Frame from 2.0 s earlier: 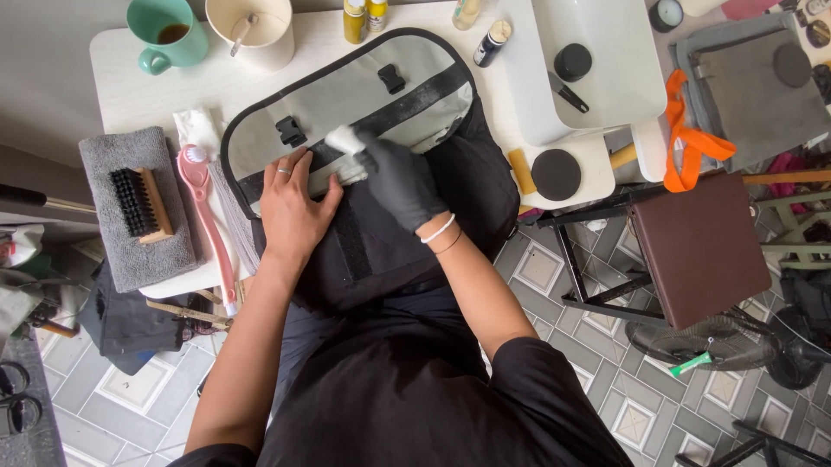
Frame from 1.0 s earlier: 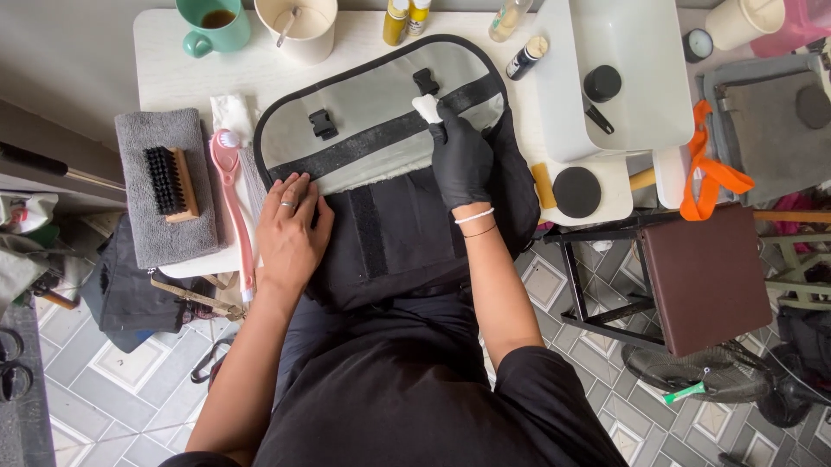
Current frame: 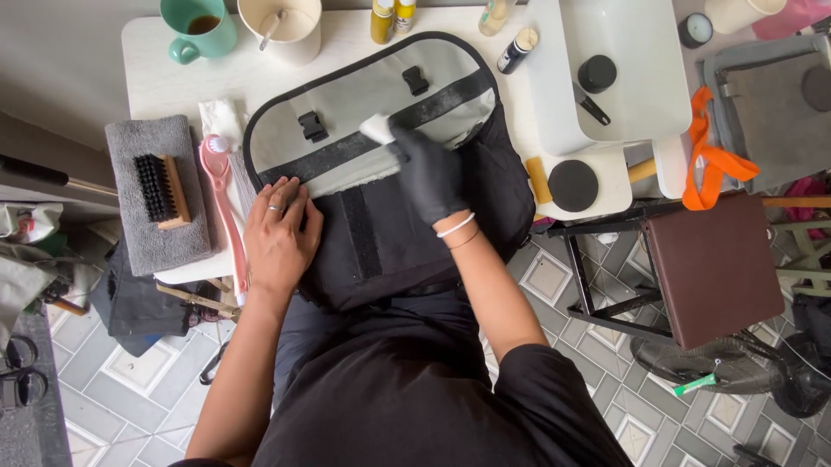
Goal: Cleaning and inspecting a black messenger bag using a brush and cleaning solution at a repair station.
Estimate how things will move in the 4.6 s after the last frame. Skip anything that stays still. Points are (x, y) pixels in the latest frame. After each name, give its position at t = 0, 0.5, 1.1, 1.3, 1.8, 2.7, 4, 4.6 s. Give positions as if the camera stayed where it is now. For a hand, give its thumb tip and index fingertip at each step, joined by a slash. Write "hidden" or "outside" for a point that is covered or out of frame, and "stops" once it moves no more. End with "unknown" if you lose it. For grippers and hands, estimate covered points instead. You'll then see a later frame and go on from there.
small white-bristled scrub brush: (382, 134) (307, 181) (286, 175) (287, 176) (287, 181) (308, 180) (321, 189) (318, 152)
right hand: (390, 144)/(389, 129) (319, 195)/(309, 174) (299, 180)/(291, 166) (298, 180)/(292, 165) (306, 189)/(298, 176) (320, 192)/(314, 171) (332, 199)/(322, 182) (332, 165)/(324, 144)

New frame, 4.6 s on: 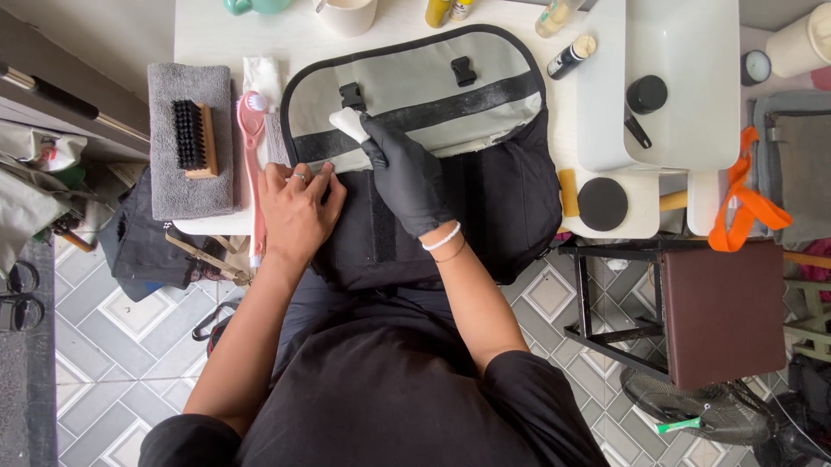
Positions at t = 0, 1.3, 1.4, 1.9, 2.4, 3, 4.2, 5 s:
small white-bristled scrub brush: (355, 128) (368, 128) (373, 144) (390, 142) (403, 118) (393, 135) (427, 110) (420, 111)
left hand: (326, 178)/(330, 171) (359, 159)/(343, 151) (358, 160)/(342, 154) (358, 160)/(342, 153) (359, 156)/(343, 153) (358, 159)/(342, 155) (382, 145)/(377, 125) (381, 122)/(373, 130)
right hand: (366, 144)/(362, 121) (376, 140)/(374, 119) (381, 159)/(379, 135) (400, 154)/(399, 136) (411, 130)/(410, 103) (404, 142)/(400, 124) (440, 122)/(440, 97) (422, 122)/(428, 101)

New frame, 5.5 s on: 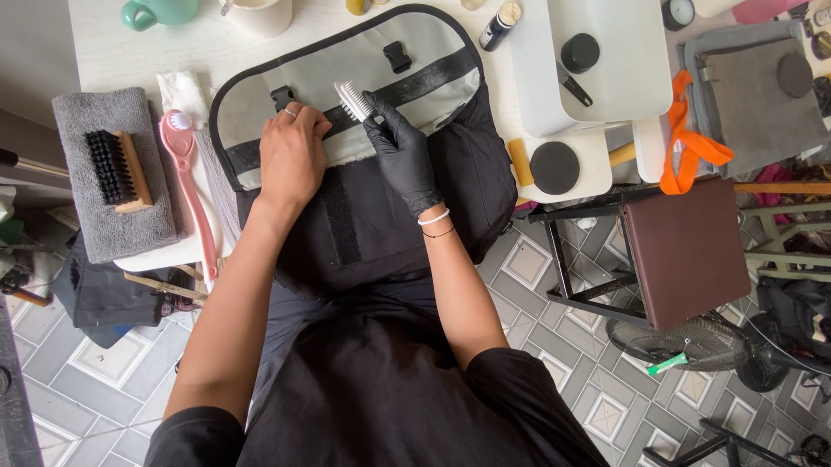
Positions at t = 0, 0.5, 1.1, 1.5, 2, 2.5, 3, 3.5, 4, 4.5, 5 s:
small white-bristled scrub brush: (357, 105) (357, 106) (356, 106) (355, 107) (337, 116) (393, 95) (388, 99) (389, 101) (370, 105) (354, 112) (362, 113)
left hand: (326, 121)/(320, 131) (313, 113)/(311, 126) (282, 93)/(300, 122) (277, 119)/(288, 96) (301, 143)/(287, 118) (294, 129)/(301, 102) (311, 142)/(309, 139) (254, 159)/(248, 184) (335, 146)/(315, 129) (342, 145)/(306, 120) (337, 144)/(307, 124)
right hand: (362, 115)/(365, 92) (363, 115)/(365, 92) (362, 117)/(364, 95) (361, 117)/(363, 95) (343, 126)/(344, 104) (397, 106)/(403, 85) (391, 111)/(400, 92) (393, 113)/(399, 93) (374, 116)/(381, 93) (358, 125)/(363, 102) (367, 130)/(372, 102)

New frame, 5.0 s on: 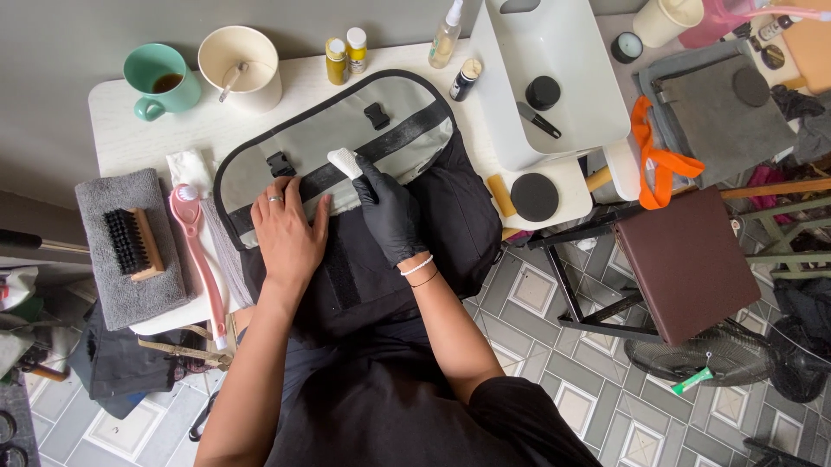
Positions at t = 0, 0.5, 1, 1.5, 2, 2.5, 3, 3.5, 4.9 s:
small white-bristled scrub brush: (348, 167) (330, 179) (335, 173) (343, 170) (373, 154) (420, 124) (405, 143) (430, 124) (428, 125)
left hand: (327, 197)/(299, 183) (329, 197)/(298, 182) (328, 196)/(297, 180) (326, 197)/(296, 181) (328, 197)/(296, 182) (330, 198)/(298, 181) (330, 198)/(298, 182) (336, 193)/(326, 172) (331, 147)/(341, 179)
right hand: (354, 181)/(356, 157) (338, 193)/(336, 172) (342, 188)/(341, 162) (353, 183)/(350, 161) (381, 170)/(382, 148) (427, 138)/(430, 117) (409, 146)/(410, 134) (437, 134)/(441, 115) (427, 138)/(438, 121)

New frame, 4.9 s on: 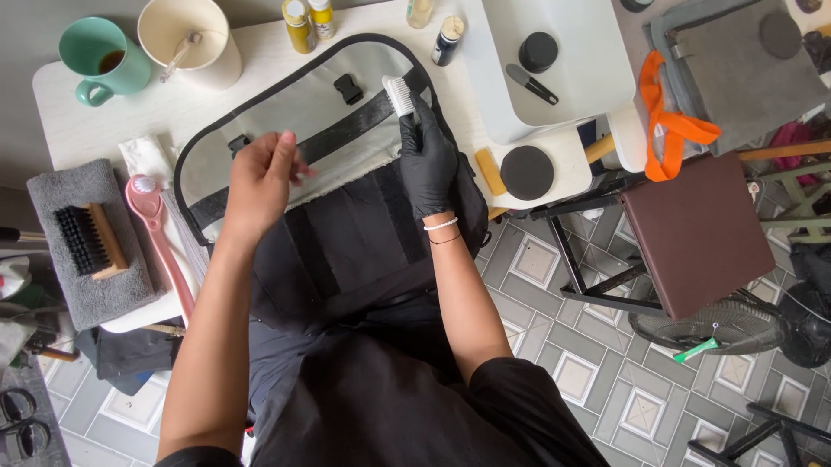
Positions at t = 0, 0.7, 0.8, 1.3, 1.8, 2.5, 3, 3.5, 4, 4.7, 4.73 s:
small white-bristled scrub brush: (401, 100) (393, 104) (393, 103) (389, 107) (344, 139) (399, 96) (395, 99) (379, 118) (398, 86) (375, 109) (371, 109)
left hand: (288, 130)/(303, 166) (363, 127)/(360, 118) (363, 123)/(358, 129) (343, 120)/(348, 127) (267, 233)/(242, 213) (275, 229)/(255, 214) stops
right hand: (401, 114)/(413, 94) (401, 121)/(408, 97) (401, 121)/(405, 97) (397, 122)/(399, 98) (351, 152)/(352, 130) (403, 107)/(408, 87) (403, 111)/(407, 89) (386, 132)/(386, 110) (406, 103)/(410, 76) (383, 120)/(385, 102) (371, 125)/(374, 109)

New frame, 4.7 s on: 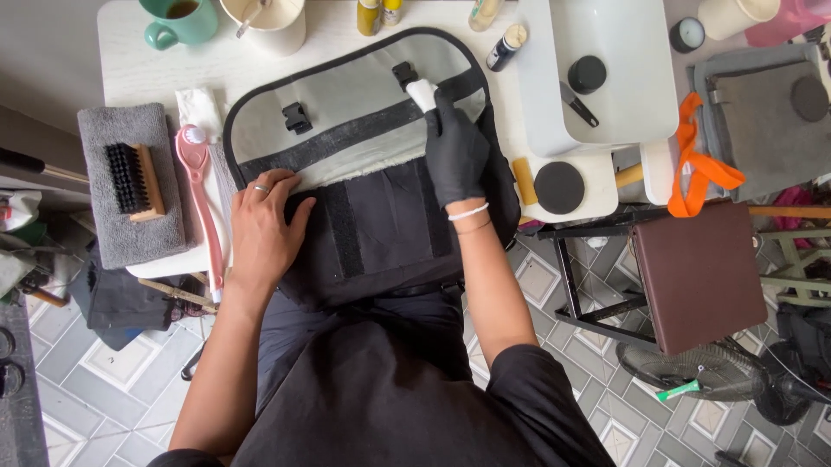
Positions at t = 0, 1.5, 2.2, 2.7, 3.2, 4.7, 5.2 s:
small white-bristled scrub brush: (425, 100) (386, 118) (386, 117) (387, 117) (370, 120) (429, 103) (456, 85)
left hand: (314, 200)/(298, 184) (312, 186)/(298, 168) (261, 192)/(254, 205) (354, 125)/(345, 130) (303, 182)/(287, 174) (307, 182)/(291, 182) (307, 180)/(290, 182)
right hand: (422, 115)/(426, 100) (389, 131)/(396, 112) (395, 130)/(396, 118) (395, 132)/(399, 116) (377, 134)/(382, 115) (431, 118)/(439, 104) (461, 102)/(468, 86)

